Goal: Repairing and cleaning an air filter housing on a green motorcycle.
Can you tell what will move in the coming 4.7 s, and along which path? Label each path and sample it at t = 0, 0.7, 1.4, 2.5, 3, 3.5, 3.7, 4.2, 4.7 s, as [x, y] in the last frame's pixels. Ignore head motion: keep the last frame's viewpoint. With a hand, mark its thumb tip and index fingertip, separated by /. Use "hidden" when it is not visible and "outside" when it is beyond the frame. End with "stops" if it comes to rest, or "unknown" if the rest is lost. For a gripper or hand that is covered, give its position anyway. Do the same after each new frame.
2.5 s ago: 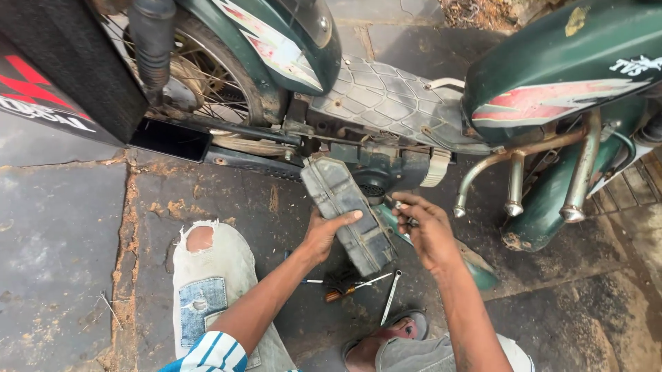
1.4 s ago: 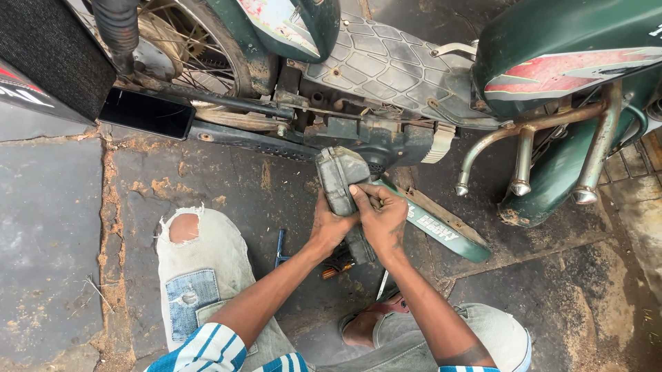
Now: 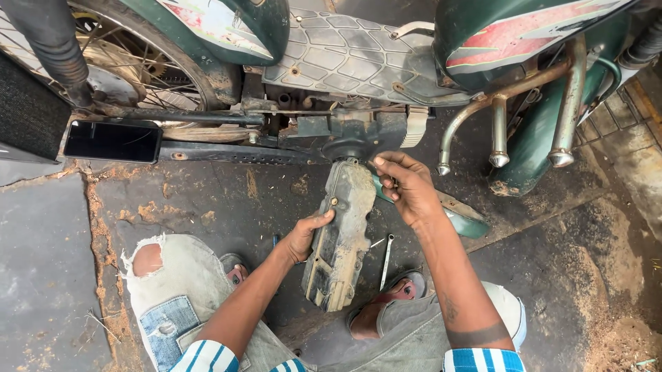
dusty grey air filter housing: [339, 235] [341, 236] [334, 226] [321, 216] [321, 216] [321, 216] [322, 215] [291, 193] [311, 205]
handful of small metal screws: [393, 182] [391, 181] [390, 180] [367, 202] [360, 201] [360, 202] [359, 202] [359, 202] [371, 209]
left hand: [330, 211]/[350, 219] [337, 217]/[346, 212] [319, 200]/[343, 206] [292, 182]/[337, 186] [294, 184]/[337, 188] [296, 184]/[333, 190] [298, 185]/[332, 188] [248, 174]/[293, 164] [262, 182]/[303, 168]
right hand: [380, 162]/[378, 158] [368, 174]/[368, 166] [386, 168]/[379, 155] [348, 179]/[347, 183] [343, 185]/[338, 182] [339, 189]/[336, 187] [335, 188]/[339, 186] [357, 187]/[355, 175] [366, 194]/[356, 185]

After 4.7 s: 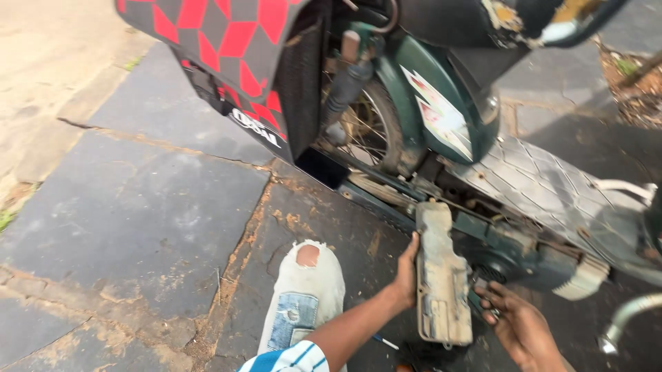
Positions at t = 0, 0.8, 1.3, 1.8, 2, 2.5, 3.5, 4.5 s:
dusty grey air filter housing: [442, 274] [434, 263] [433, 253] [434, 255] [429, 247] [424, 244] [412, 230] [438, 241]
handful of small metal screws: [494, 312] [494, 312] [499, 308] [504, 305] [506, 304] [507, 301] hidden hidden
left hand: [412, 232]/[447, 239] [407, 224]/[449, 237] [406, 219]/[447, 230] [415, 222]/[445, 233] [401, 216]/[435, 221] [398, 216]/[429, 219] [380, 211]/[408, 206] [412, 221]/[422, 217]
right hand: [496, 295]/[487, 282] [488, 284]/[479, 281] [468, 296]/[462, 289] [459, 298]/[467, 290] [502, 286]/[501, 284] [507, 297]/[500, 286] [462, 297]/[455, 293] [517, 286]/[507, 274]

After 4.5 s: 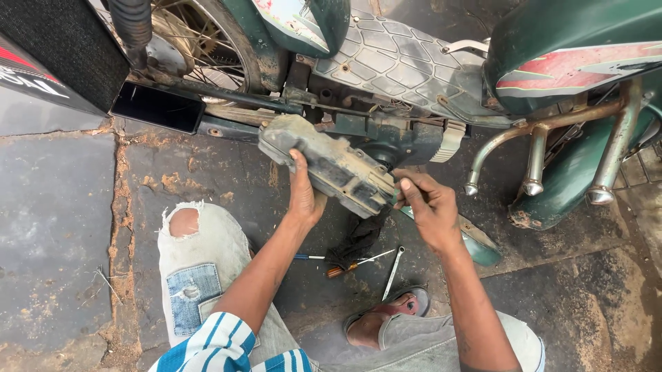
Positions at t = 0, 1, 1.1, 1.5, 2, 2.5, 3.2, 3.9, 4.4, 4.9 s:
dusty grey air filter housing: [328, 165] [334, 160] [333, 160] [329, 164] [323, 167] [328, 166] [358, 202] [357, 203] stops
orange-handled screwdriver: [354, 266] [354, 266] [354, 266] [354, 266] [354, 266] [365, 268] [486, 175] [435, 185] [424, 181] [417, 179]
left hand: [291, 155]/[307, 144] [304, 162]/[313, 151] [302, 161]/[313, 149] [311, 160]/[318, 148] [290, 152]/[312, 142] [300, 151]/[311, 140] [333, 170]/[361, 173] [350, 186]/[355, 179] [358, 191]/[352, 179] [337, 174]/[367, 182]
right hand: [404, 184]/[394, 176] [357, 198]/[363, 178] [356, 197]/[362, 179] [367, 198]/[370, 179] [349, 268]/[351, 264] [366, 272]/[374, 268] [520, 176]/[527, 161] [483, 180]/[502, 157] [473, 181]/[494, 155] [467, 186]/[485, 154]

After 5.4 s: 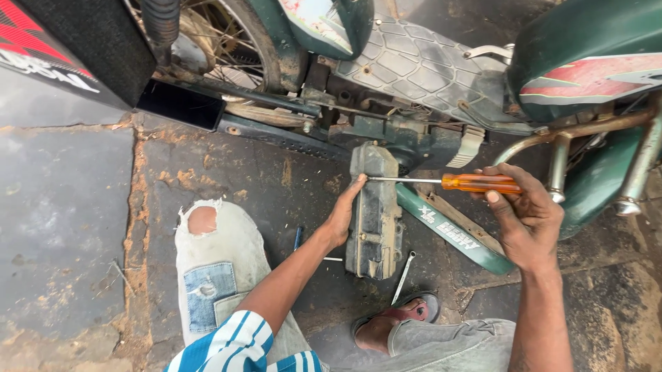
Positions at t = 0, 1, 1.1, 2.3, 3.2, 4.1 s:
right hand: [491, 194]/[500, 166] [476, 194]/[495, 175] [474, 192]/[495, 174] [468, 196]/[485, 173] [470, 188]/[485, 171] [467, 188]/[489, 167]

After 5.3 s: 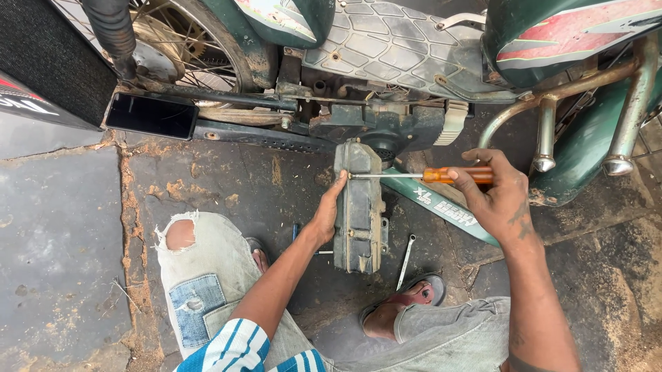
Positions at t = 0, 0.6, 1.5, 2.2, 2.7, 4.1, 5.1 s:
right hand: [450, 172]/[465, 155] [445, 174]/[470, 147] [449, 180]/[464, 156] [456, 173]/[471, 154] [451, 182]/[469, 150] [451, 171]/[465, 158] [443, 192]/[456, 164]

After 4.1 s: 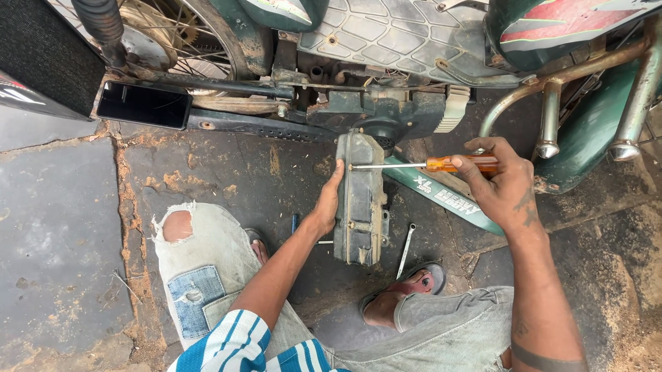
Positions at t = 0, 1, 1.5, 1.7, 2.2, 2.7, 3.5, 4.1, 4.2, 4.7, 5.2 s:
dusty grey air filter housing: [359, 197] [357, 194] [353, 194] [349, 193] [344, 197] [371, 196] [355, 172] stops
orange-handled screwdriver: [427, 164] [424, 165] [421, 174] [419, 176] [420, 186] [454, 160] [442, 174] [432, 174] [429, 173] [425, 169] [429, 167]
left hand: [339, 162]/[370, 175] [335, 160]/[365, 171] [335, 158]/[361, 172] [332, 156]/[357, 168] [337, 161]/[345, 171] [363, 188]/[373, 174] [342, 166]/[363, 165] stops
right hand: [455, 161]/[468, 146] [446, 182]/[460, 153] [437, 191]/[447, 162] [431, 192]/[436, 162] [424, 200]/[438, 181] [510, 154]/[523, 140] [506, 159]/[513, 143] [487, 158]/[498, 140] [485, 159]/[493, 135] [470, 165]/[496, 122] [483, 156]/[491, 125]

